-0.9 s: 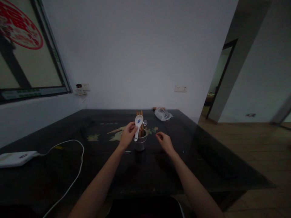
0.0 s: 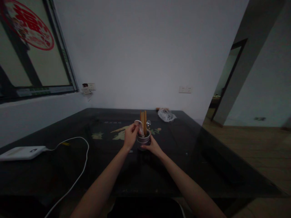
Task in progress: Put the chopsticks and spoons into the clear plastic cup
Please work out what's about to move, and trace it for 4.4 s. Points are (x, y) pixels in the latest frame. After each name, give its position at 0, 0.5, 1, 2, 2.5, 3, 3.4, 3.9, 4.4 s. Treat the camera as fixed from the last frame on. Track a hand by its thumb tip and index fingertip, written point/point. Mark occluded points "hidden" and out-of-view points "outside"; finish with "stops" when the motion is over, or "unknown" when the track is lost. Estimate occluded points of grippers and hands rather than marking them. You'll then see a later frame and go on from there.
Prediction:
white ceramic spoon: (140, 127) (145, 131) (147, 134) (148, 136) (148, 136) (148, 136) (148, 136) (154, 135) (169, 135)
clear plastic cup with utensils: (144, 141) (144, 141) (144, 141) (144, 141) (144, 141) (145, 145) (146, 144) (152, 143) (166, 141)
left hand: (139, 126)/(141, 127) (144, 130)/(145, 131) (145, 131)/(144, 133) (143, 130)/(144, 131) (133, 133)/(134, 135) (137, 137)/(139, 135) (140, 141)/(142, 138) (147, 143)/(148, 138) (163, 145)/(163, 134)
right hand: (141, 147)/(145, 132) (142, 148)/(146, 134) (143, 149)/(146, 135) (143, 149)/(147, 135) (143, 150)/(147, 134) (144, 151)/(146, 136) (143, 151)/(146, 137) (149, 149)/(152, 136) (164, 146)/(166, 137)

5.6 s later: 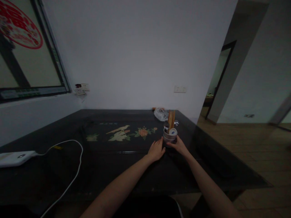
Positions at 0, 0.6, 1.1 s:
left hand: (165, 148)/(163, 138) (158, 144)/(159, 135) (143, 147)/(143, 148)
right hand: (167, 143)/(170, 135) (174, 147)/(174, 147) (147, 147)/(149, 151)

